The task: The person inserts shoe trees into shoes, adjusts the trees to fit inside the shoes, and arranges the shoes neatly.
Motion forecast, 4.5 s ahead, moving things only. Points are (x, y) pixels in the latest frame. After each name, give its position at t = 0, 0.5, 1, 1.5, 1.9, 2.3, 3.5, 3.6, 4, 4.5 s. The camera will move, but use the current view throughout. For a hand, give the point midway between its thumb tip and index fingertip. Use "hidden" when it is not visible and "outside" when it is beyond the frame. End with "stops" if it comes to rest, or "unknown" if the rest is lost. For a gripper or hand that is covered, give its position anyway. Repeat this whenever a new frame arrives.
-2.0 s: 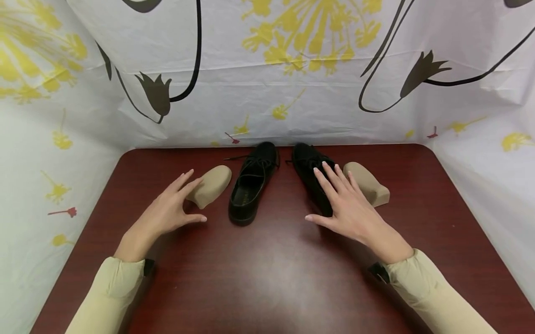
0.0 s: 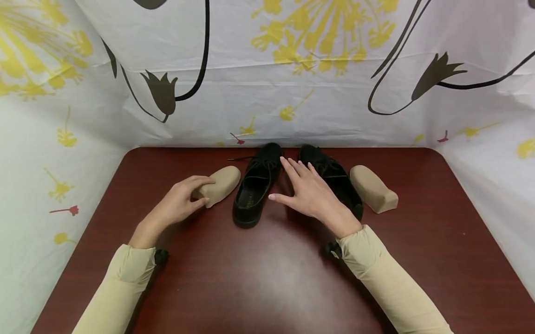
beige foam shoe tree: (219, 186) (219, 186) (218, 184) (218, 186) (220, 183) (217, 185) (222, 190) (222, 191) (223, 195) (225, 196)
right hand: (281, 177) (277, 175) (274, 175) (272, 170) stops

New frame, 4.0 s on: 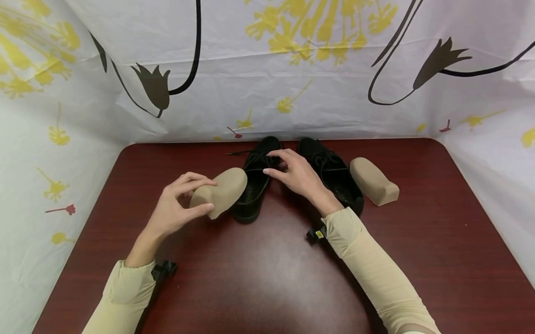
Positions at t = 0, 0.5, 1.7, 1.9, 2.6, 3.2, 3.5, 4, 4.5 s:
beige foam shoe tree: (220, 192) (221, 192) (234, 194) (235, 194) (240, 194) (243, 192) (246, 190) (247, 187) (250, 185)
left hand: (219, 195) (220, 195) (233, 195) (235, 195) (242, 195) (246, 192) (249, 190) (252, 185) (254, 181)

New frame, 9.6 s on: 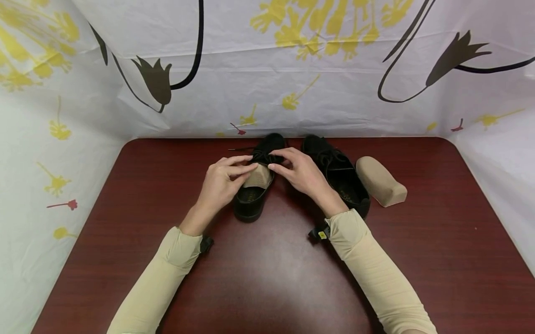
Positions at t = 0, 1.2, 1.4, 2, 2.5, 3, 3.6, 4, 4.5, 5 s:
left hand: (259, 169) (253, 169) (249, 168) (252, 162) (254, 159) (259, 157) (258, 157) (255, 156) stops

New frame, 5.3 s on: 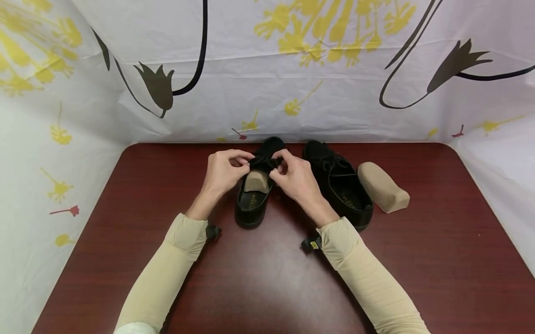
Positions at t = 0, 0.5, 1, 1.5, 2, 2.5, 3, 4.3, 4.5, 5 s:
beige foam shoe tree: (257, 181) (253, 180) (245, 181) (232, 182) (217, 183) (205, 183) (193, 183) (168, 183) (164, 182) (159, 181)
black lace-up shoe: (257, 182) (254, 181) (246, 182) (234, 183) (220, 183) (208, 183) (196, 184) (172, 183) (169, 182) (164, 181)
left hand: (254, 161) (250, 159) (240, 159) (228, 160) (211, 161) (197, 162) (185, 163) (159, 163) (157, 163) (152, 163)
right hand: (279, 164) (274, 163) (264, 162) (251, 163) (235, 163) (222, 163) (208, 165) (181, 163) (179, 163) (172, 163)

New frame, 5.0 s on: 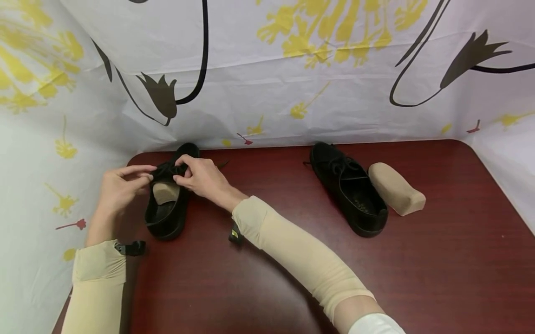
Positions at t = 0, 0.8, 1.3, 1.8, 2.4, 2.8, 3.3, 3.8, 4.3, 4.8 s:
left hand: (158, 172) (152, 171) (153, 172) (154, 175) (150, 165) (159, 162) (178, 166) (185, 167) (195, 169) (218, 175)
right hand: (178, 172) (171, 172) (170, 173) (171, 175) (176, 178) (191, 176) (204, 177) (215, 182) (226, 179) (246, 177)

